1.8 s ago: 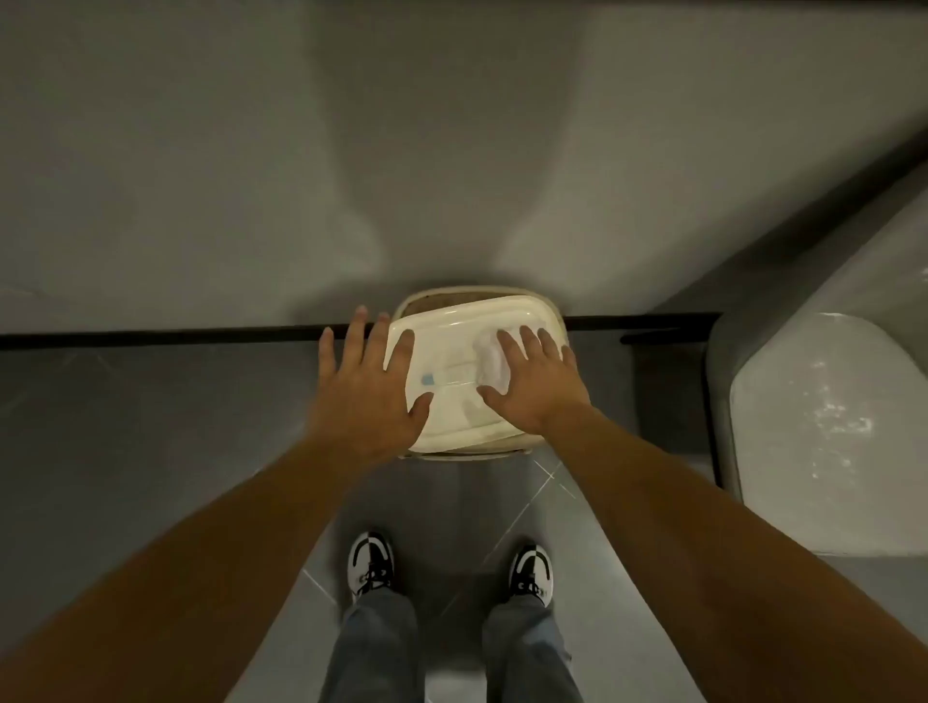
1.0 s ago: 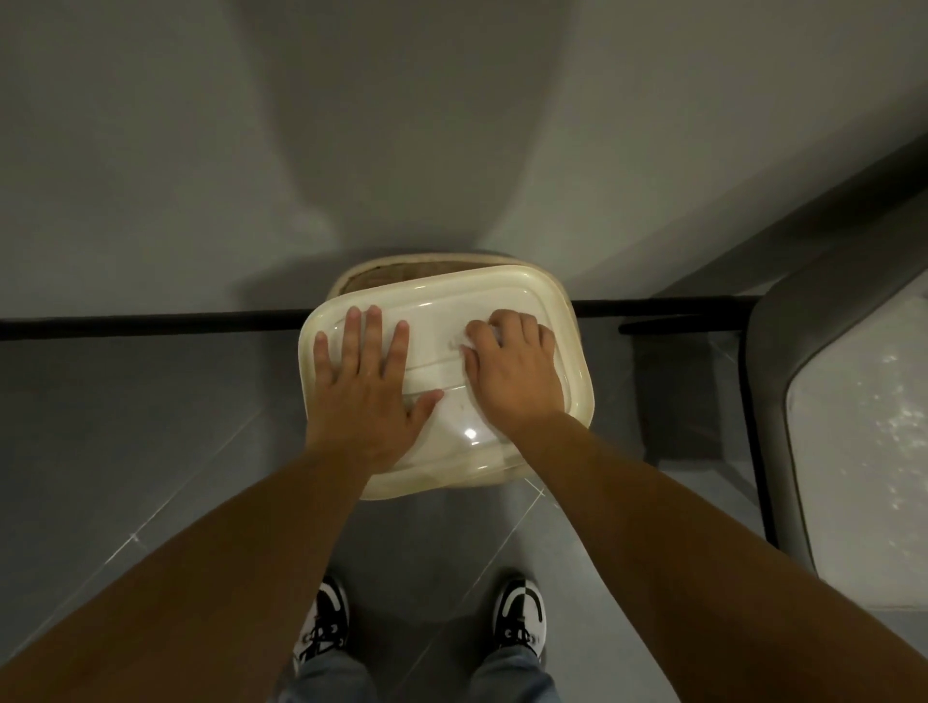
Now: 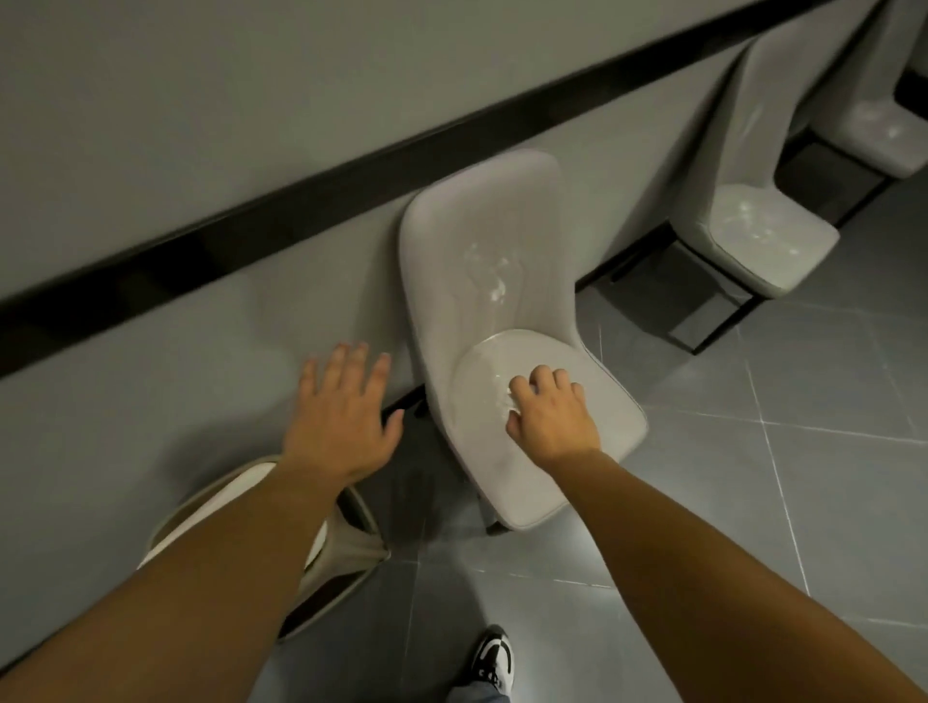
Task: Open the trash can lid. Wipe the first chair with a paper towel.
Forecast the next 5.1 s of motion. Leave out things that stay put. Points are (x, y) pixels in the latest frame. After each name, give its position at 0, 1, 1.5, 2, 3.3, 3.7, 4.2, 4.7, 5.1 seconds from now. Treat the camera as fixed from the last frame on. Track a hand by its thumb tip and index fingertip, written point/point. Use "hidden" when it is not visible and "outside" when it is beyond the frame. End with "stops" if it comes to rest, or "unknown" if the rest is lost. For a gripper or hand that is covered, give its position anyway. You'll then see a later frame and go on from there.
white paper towel: hidden hidden (554, 345) (499, 383) (491, 405) (474, 374) (496, 454) (526, 463) (510, 368)
left hand: (396, 411)/(376, 356) (483, 384)/(458, 346) (519, 410)/(477, 387) (497, 429)/(456, 415) (446, 379)/(429, 391) (446, 380)/(429, 387) (453, 381)/(432, 378) (455, 399)/(437, 399) (453, 401)/(429, 412)
right hand: (515, 407)/(517, 388) (555, 351)/(556, 334) (559, 352)/(551, 337) (501, 387)/(497, 373) (489, 437)/(473, 403) (462, 397)/(457, 365) (502, 482)/(477, 452) (532, 498)/(513, 460) (496, 391)/(495, 358)

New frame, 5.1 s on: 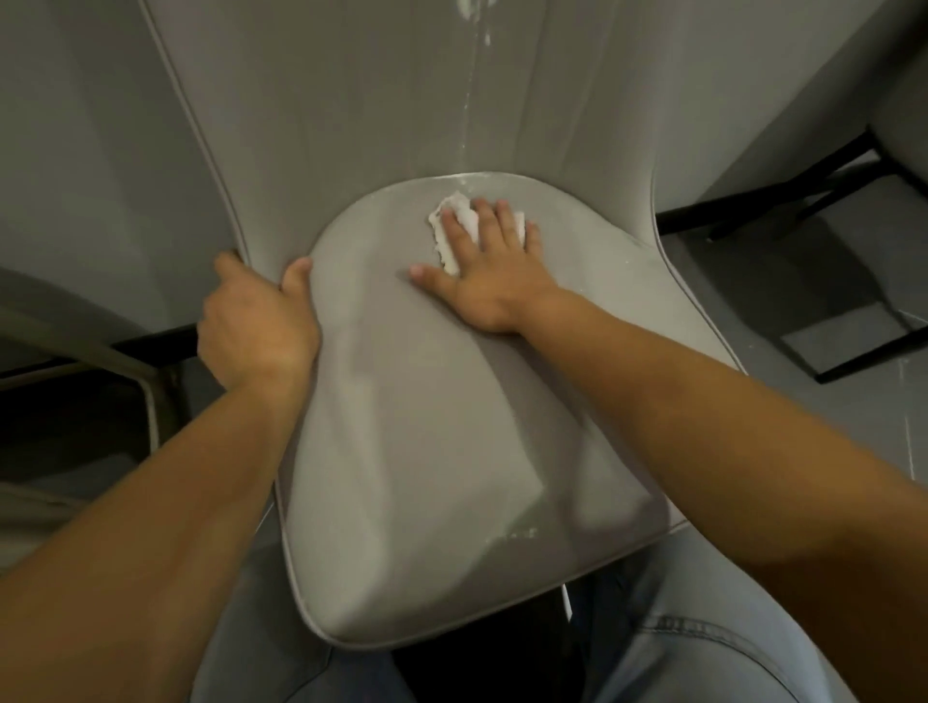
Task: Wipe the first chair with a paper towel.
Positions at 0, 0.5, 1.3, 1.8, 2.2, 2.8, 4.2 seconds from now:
white paper towel: (470, 232) (514, 351) (453, 172) (497, 176) (413, 201) (481, 199) (436, 494)
left hand: (296, 254)/(235, 267) (380, 287)/(372, 254) (383, 292)/(373, 249) (381, 293)/(373, 250) (377, 293)/(373, 251) (377, 294)/(373, 252) (388, 295)/(375, 246)
right hand: (414, 269)/(447, 213) (476, 410)/(494, 323) (429, 195)/(430, 174) (433, 194)/(453, 171) (417, 198)/(419, 187) (388, 213)/(402, 186) (410, 563)/(401, 502)

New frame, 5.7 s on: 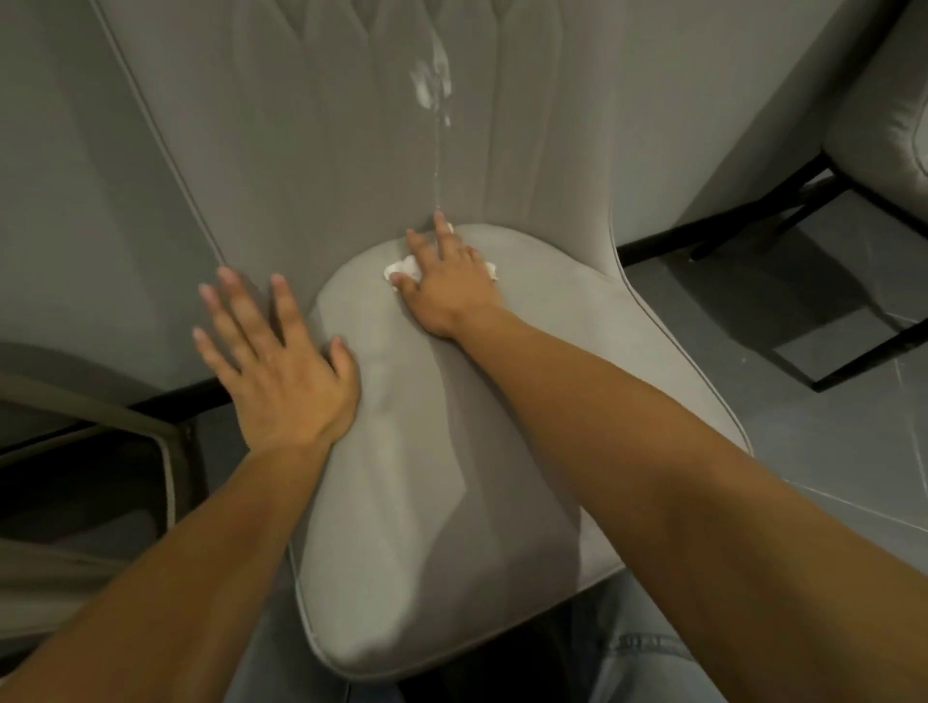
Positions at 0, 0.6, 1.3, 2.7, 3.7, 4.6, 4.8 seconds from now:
white paper towel: (432, 270) (423, 262) (372, 94) (421, 204) (499, 69) (411, 68) outside
left hand: (334, 344)/(270, 281) (209, 25)/(137, 44) (186, 14)/(102, 45) (186, 12)/(105, 46) (186, 15)/(114, 53) (187, 14)/(120, 54) (190, 16)/(128, 54)
right hand: (395, 273)/(414, 235) (401, 255)/(429, 222) (418, 9)/outside (445, 169)/(445, 172) (505, 106)/(515, 74) (343, 83)/(409, 36) outside

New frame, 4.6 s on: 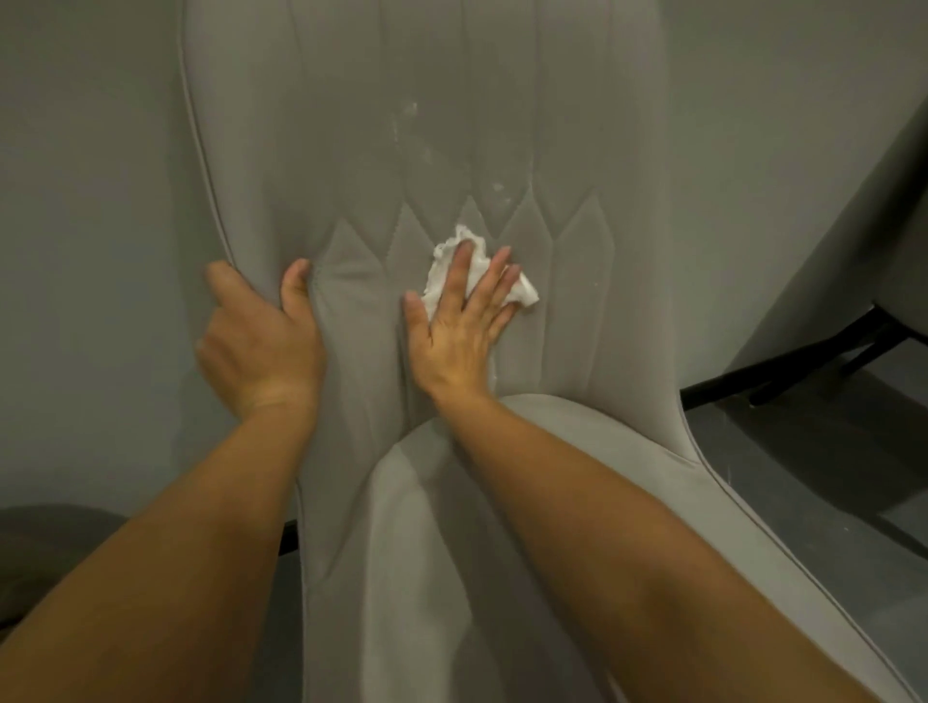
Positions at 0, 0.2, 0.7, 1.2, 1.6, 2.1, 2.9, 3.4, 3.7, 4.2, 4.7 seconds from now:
white paper towel: (471, 275) (474, 192) (403, 260) (413, 66) (428, 148) (429, 237) (537, 44) (521, 299) (526, 184) (478, 370) (532, 337)
right hand: (411, 291)/(470, 250) (416, 223)/(458, 166) (400, 314)/(378, 247) (362, 144)/(395, 52) (365, 194)/(410, 114) (380, 281)/(407, 211) (471, 79)/(522, 18) (488, 327)/(508, 274) (484, 225)/(512, 162) (444, 338)/(489, 353) (483, 327)/(540, 323)

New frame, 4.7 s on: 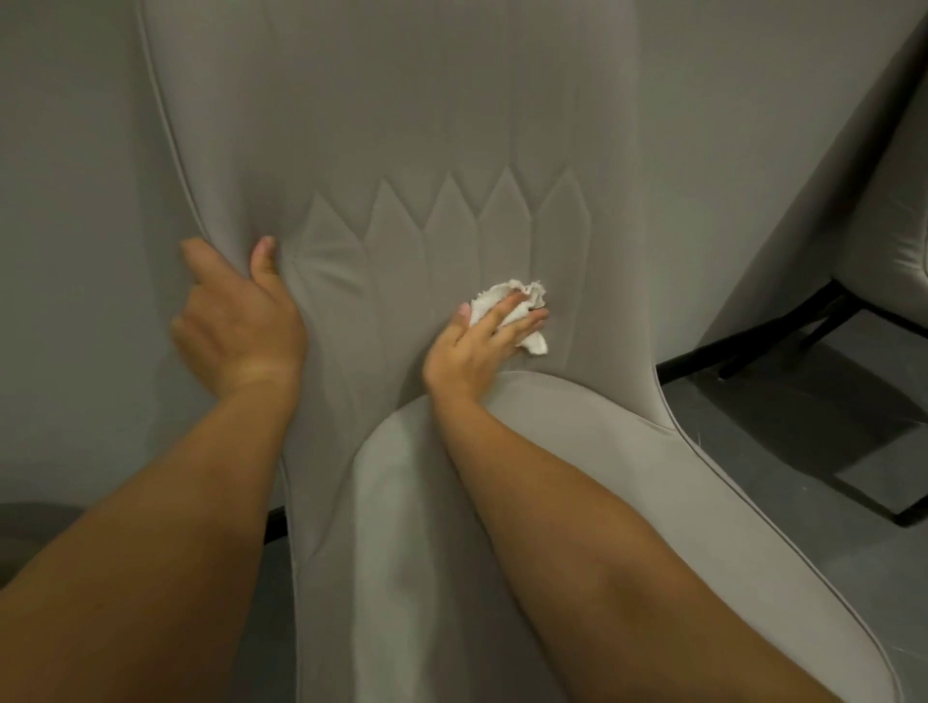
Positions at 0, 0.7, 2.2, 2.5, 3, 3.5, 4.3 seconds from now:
white paper towel: (510, 315) (476, 380) (469, 391) (469, 388) (499, 383) (508, 383) (554, 443)
left hand: (252, 238)/(203, 264) (243, 238)/(184, 252) (243, 239)/(172, 248) (243, 237)/(178, 247) (241, 239)/(185, 255) (246, 243)/(173, 252) (313, 404)/(252, 433)
right hand: (463, 306)/(518, 300) (427, 394)/(465, 378) (431, 406)/(447, 380) (425, 417)/(426, 395) (465, 409)/(471, 380) (473, 397)/(483, 383) (514, 461)/(526, 447)

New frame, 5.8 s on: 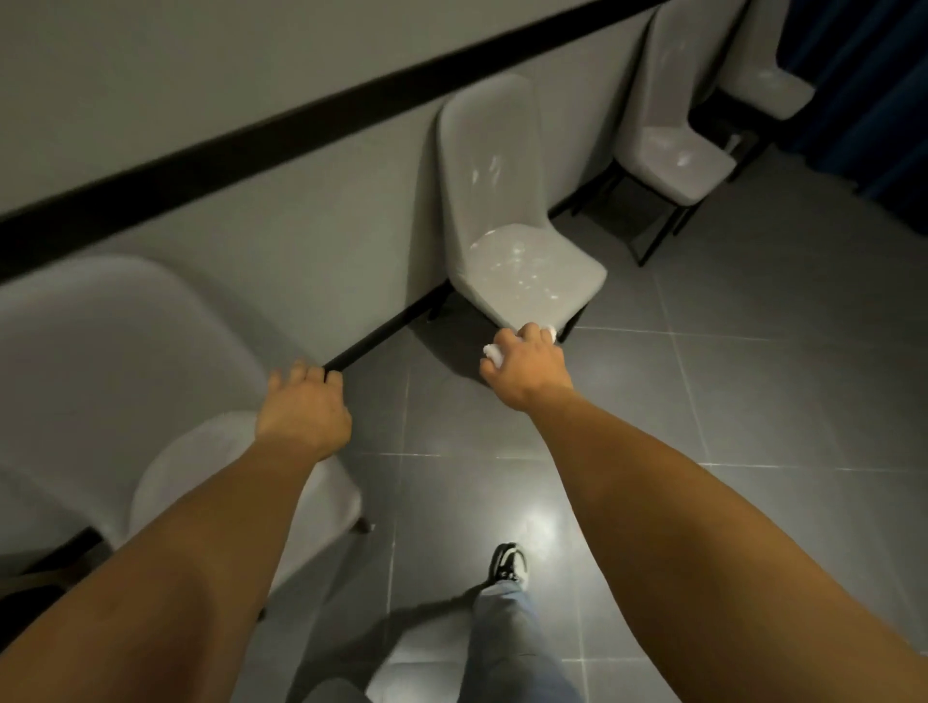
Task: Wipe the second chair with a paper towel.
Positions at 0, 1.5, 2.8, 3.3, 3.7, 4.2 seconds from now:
white paper towel: (508, 348) (604, 173) (500, 239) (496, 238) (477, 255) (504, 228)
left hand: (344, 402)/(331, 377) (560, 200)/(524, 190) (470, 244)/(450, 255) stops
right hand: (489, 357)/(503, 350) (597, 179)/(595, 183) (489, 242)/(491, 234) (491, 248)/(485, 238) (477, 265)/(468, 254) (493, 236)/(499, 226)

